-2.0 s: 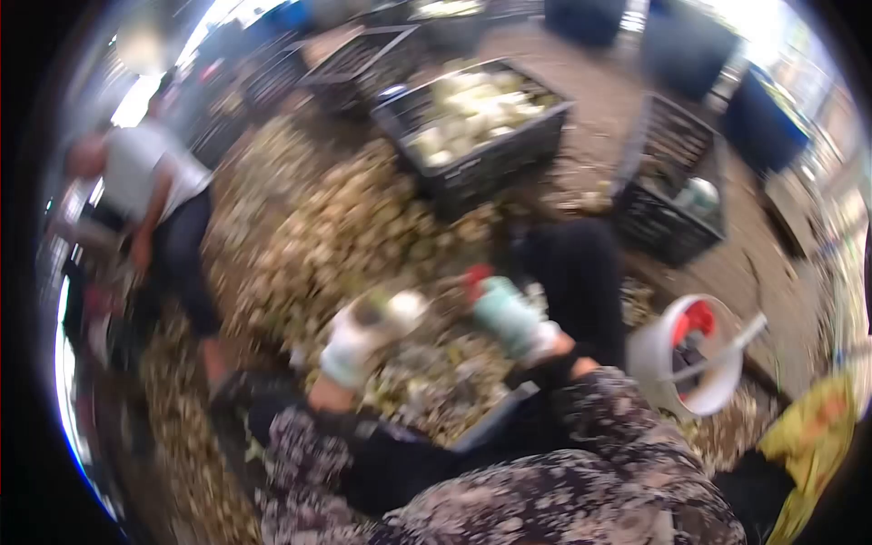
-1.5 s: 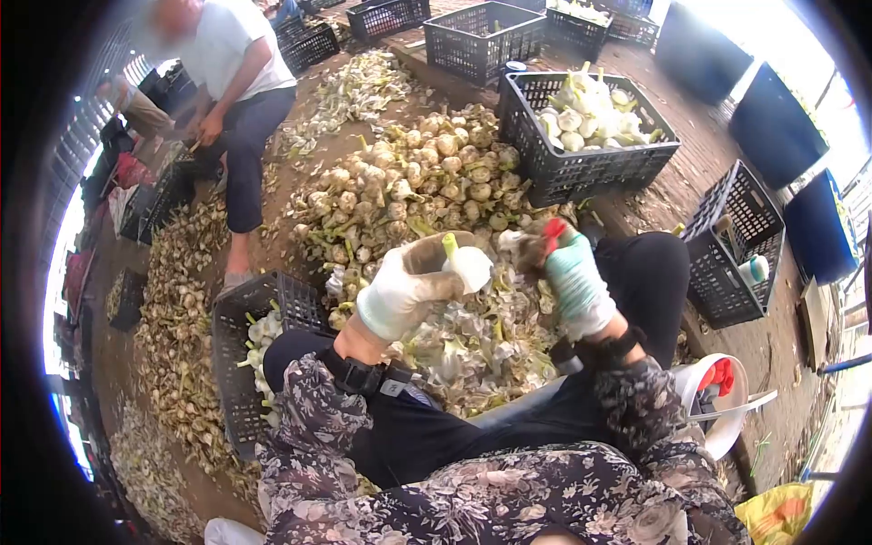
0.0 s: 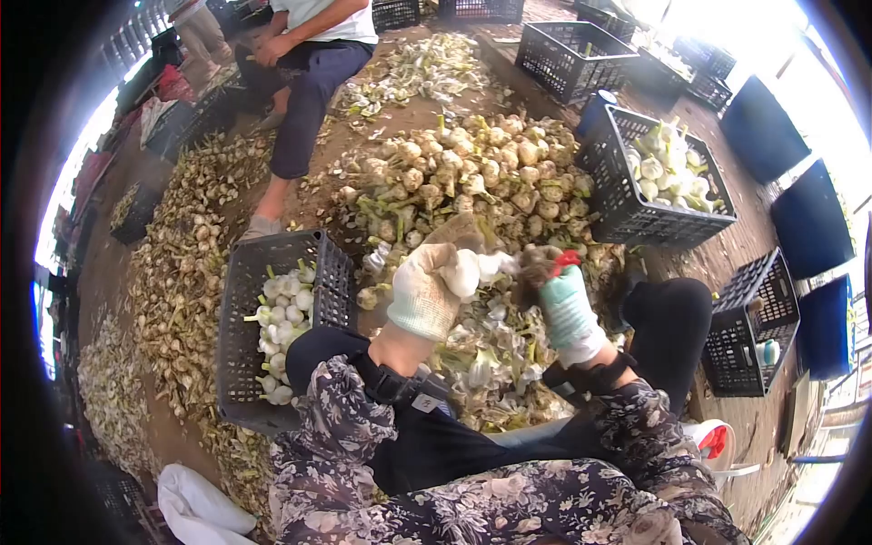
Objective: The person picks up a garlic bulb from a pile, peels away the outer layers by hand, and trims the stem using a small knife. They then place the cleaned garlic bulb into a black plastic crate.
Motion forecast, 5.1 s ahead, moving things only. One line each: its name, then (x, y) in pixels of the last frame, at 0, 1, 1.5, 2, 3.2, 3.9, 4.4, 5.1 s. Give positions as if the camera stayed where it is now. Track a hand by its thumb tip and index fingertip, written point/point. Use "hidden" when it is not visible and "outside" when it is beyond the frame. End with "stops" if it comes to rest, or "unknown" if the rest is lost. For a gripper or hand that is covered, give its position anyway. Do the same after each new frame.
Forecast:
small red-handled knife: (561, 263) (501, 223) (386, 336) (423, 249) (467, 225) (461, 233) (473, 233) (474, 235)
garlic bulb: (463, 271) (396, 245) hidden hidden hidden hidden hidden hidden
garlic bulb: hidden hidden hidden (370, 259) (405, 232) (424, 235) (396, 240) (420, 259)
left hand: (440, 238)/(460, 235) (364, 207)/(384, 210) (289, 239)/(256, 233) (351, 237)/(339, 227) (432, 260)/(401, 203) (410, 234)/(407, 216) (410, 246)/(404, 217) (432, 282)/(420, 234)
right hand: (519, 269)/(516, 272) (466, 247)/(457, 229) (386, 332)/(385, 310) (411, 256)/(399, 260) (430, 218)/(428, 219) (434, 233)/(429, 224) (454, 219)/(434, 226) (441, 240)/(436, 236)

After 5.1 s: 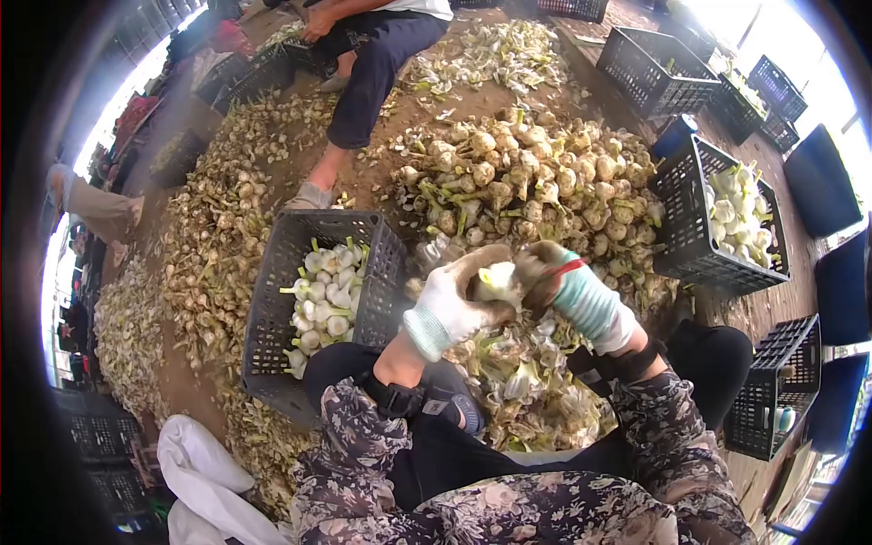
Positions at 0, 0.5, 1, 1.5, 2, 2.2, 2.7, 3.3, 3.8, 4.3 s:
small red-handled knife: (563, 270) (575, 251) (574, 269) (548, 285) (551, 269) (536, 259) (490, 278) (509, 234) (564, 230) (544, 246)
garlic bulb: (499, 283) (505, 283) (466, 286) (465, 274) (455, 281) (398, 257) (308, 252) hidden hidden hidden
garlic bulb: hidden hidden hidden hidden hidden hidden hidden (445, 236) (454, 229) (479, 245)
left hand: (507, 311)/(502, 254) (504, 306)/(499, 251) (455, 252)/(473, 230) (449, 238)/(457, 225) (429, 235)/(437, 221) (362, 221)/(385, 222) (269, 234)/(287, 235) (338, 225)/(357, 222) (465, 255)/(444, 206) (502, 284)/(466, 219)
right hand: (529, 271)/(519, 260) (540, 260)/(533, 237) (528, 265)/(512, 250) (528, 284)/(521, 276) (512, 260)/(497, 247) (518, 271)/(508, 270) (495, 279)/(508, 253) (476, 231)/(463, 230) (512, 218)/(508, 193) (508, 226)/(502, 215)

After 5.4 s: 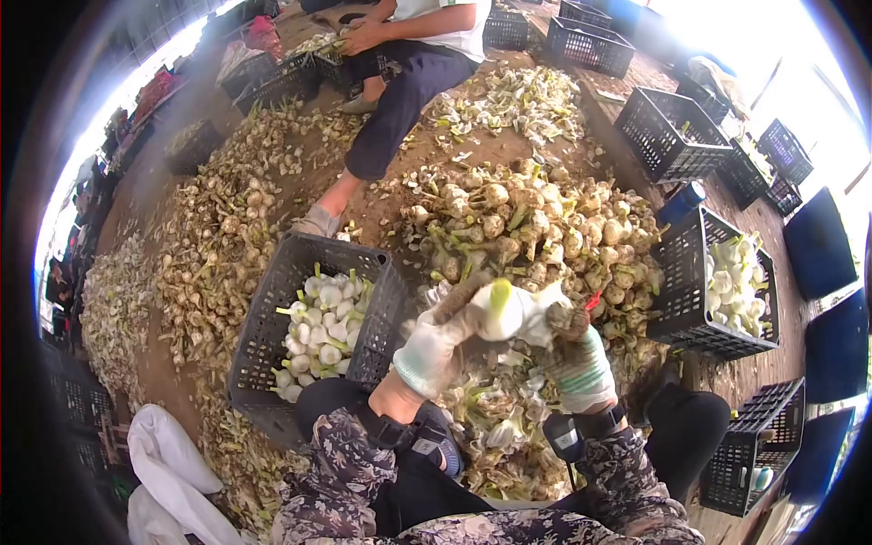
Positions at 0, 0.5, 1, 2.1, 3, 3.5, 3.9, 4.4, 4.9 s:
small red-handled knife: (590, 305) (519, 377) (569, 330) (549, 334) (535, 348) (528, 351) (538, 352) (543, 336) (555, 351)
garlic bulb: (499, 311) (492, 328) (499, 334) (497, 342) (483, 346) (475, 349) (480, 362) (472, 363) (461, 350)
left hand: (486, 320)/(488, 282) (498, 352)/(495, 296) (497, 354)/(497, 306) (488, 351)/(493, 309) (514, 336)/(508, 307) (469, 303)/(488, 298) (475, 310)/(496, 302) (456, 315)/(489, 301) (438, 294)/(475, 288)
right hand: (565, 311)/(547, 310) (525, 371)/(523, 369) (541, 324)/(532, 316) (533, 330)/(529, 326) (503, 337)/(494, 326) (500, 350)/(498, 345) (505, 347)/(498, 343) (521, 337)/(512, 339) (504, 346)/(498, 339)

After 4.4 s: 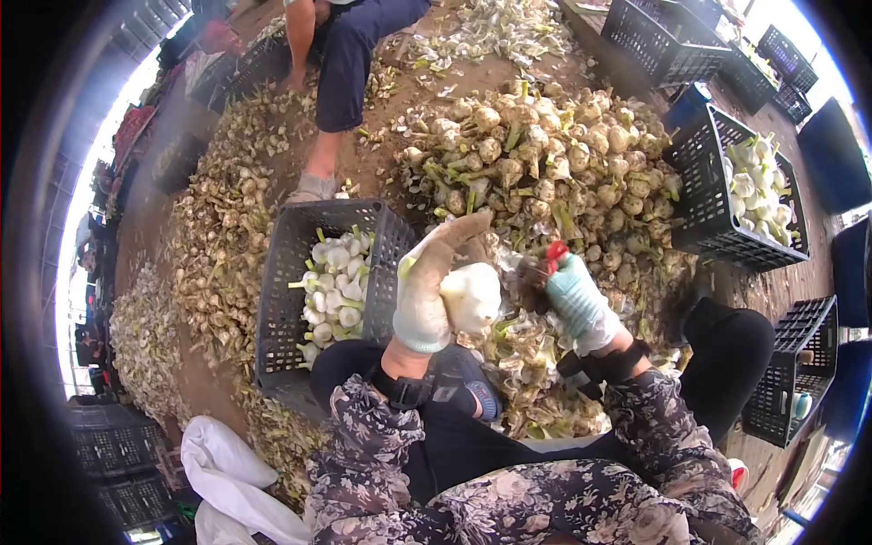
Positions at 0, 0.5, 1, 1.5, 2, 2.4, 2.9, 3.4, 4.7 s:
small red-handled knife: (553, 255) (567, 270) (525, 271) (525, 264) (528, 276) (550, 255) (543, 272) (527, 319) (601, 258)
garlic bulb: (471, 296) (460, 283) (471, 270) (469, 265) (461, 270) (461, 279) (477, 296) (462, 292) hidden
left hand: (439, 243)/(481, 223) (421, 225)/(464, 211) (458, 217)/(481, 225) (435, 219)/(472, 226) (425, 219)/(465, 229) (442, 233)/(478, 219) (465, 251)/(481, 210) (444, 227)/(484, 212) (459, 226)/(467, 220)
right hand: (528, 259)/(520, 263) (508, 271)/(502, 265) (492, 266)/(499, 256) (487, 267)/(494, 271) (499, 264)/(491, 268) (528, 268)/(519, 248) (522, 288)/(507, 265) (513, 303)/(501, 275) (604, 265)/(605, 249)

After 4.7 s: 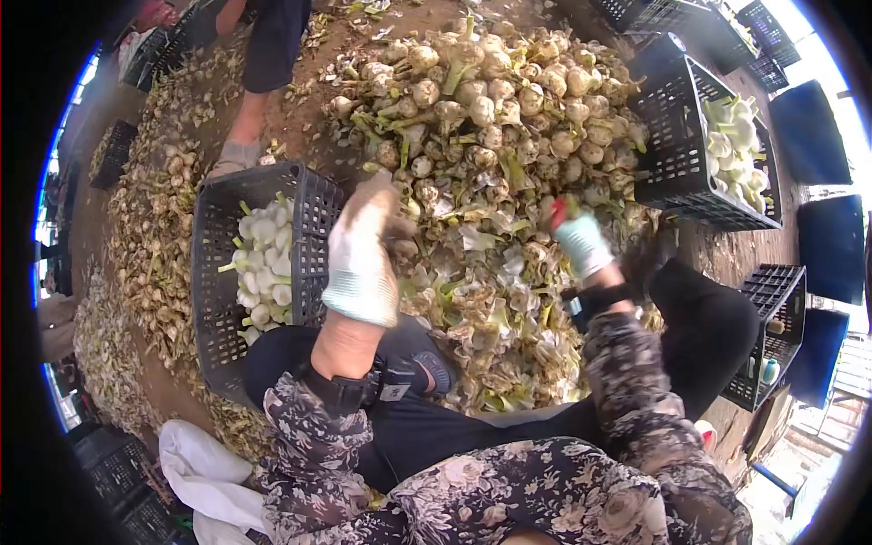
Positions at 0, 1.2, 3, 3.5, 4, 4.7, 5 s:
small red-handled knife: (557, 213) hidden (482, 272) (478, 219) (496, 206) (456, 231) (466, 241)
garlic bulb: hidden hidden (421, 243) (401, 212) (412, 208) (398, 212) (404, 207)
left hand: (377, 194)/(390, 183) (401, 201)/(399, 178) (461, 270)/(462, 233) (405, 219)/(397, 166) (441, 236)/(410, 167) (368, 193)/(397, 180) (424, 225)/(396, 171)
right hand: (560, 221)/(561, 202) (491, 225)/(485, 223) (424, 261)/(424, 183) (445, 210)/(429, 193) (458, 194)/(442, 200) (434, 217)/(425, 201) (444, 228)/(441, 205)

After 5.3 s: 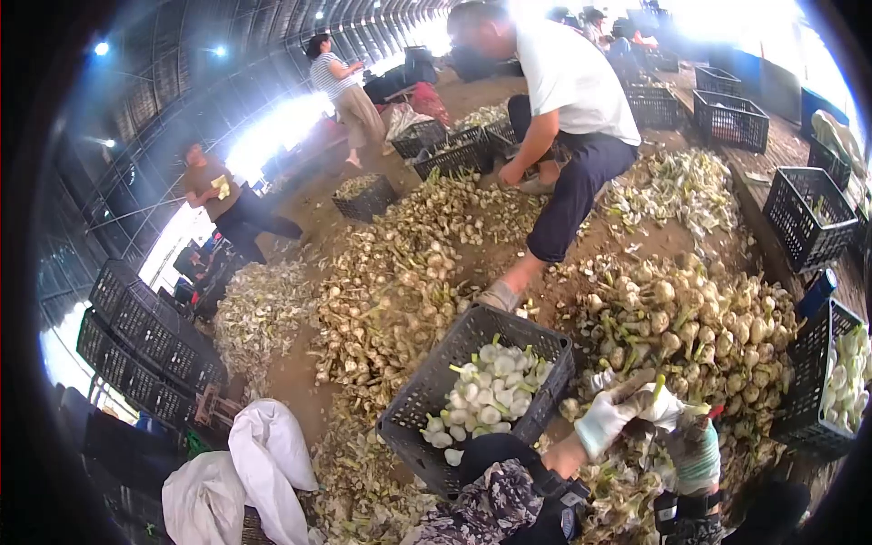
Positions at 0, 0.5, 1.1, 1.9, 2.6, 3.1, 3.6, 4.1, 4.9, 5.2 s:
small red-handled knife: (711, 413) (659, 433) (702, 410) (687, 406) (657, 438) (650, 432) (717, 384) (602, 401) (676, 379) (687, 403)
garlic bulb: (655, 403) (642, 401) (654, 414) (658, 420) (608, 410) (632, 423) hidden hidden hidden hidden
left hand: (648, 400)/(653, 377) (647, 417)/(653, 377) (650, 433)/(660, 392) (650, 432)/(661, 389) (609, 381)/(616, 381) (631, 387)/(640, 381) (632, 380)/(625, 360) (666, 421)/(664, 406) (619, 368)/(635, 368) (641, 400)/(631, 360)
right hand: (695, 411)/(681, 402) (662, 417)/(661, 411) (680, 408)/(669, 405) (677, 399)/(672, 398) (661, 433)/(663, 424) (642, 433)/(636, 412) (707, 391)/(700, 389) (601, 397)/(603, 383) (651, 364)/(659, 340) (666, 374)/(655, 371)

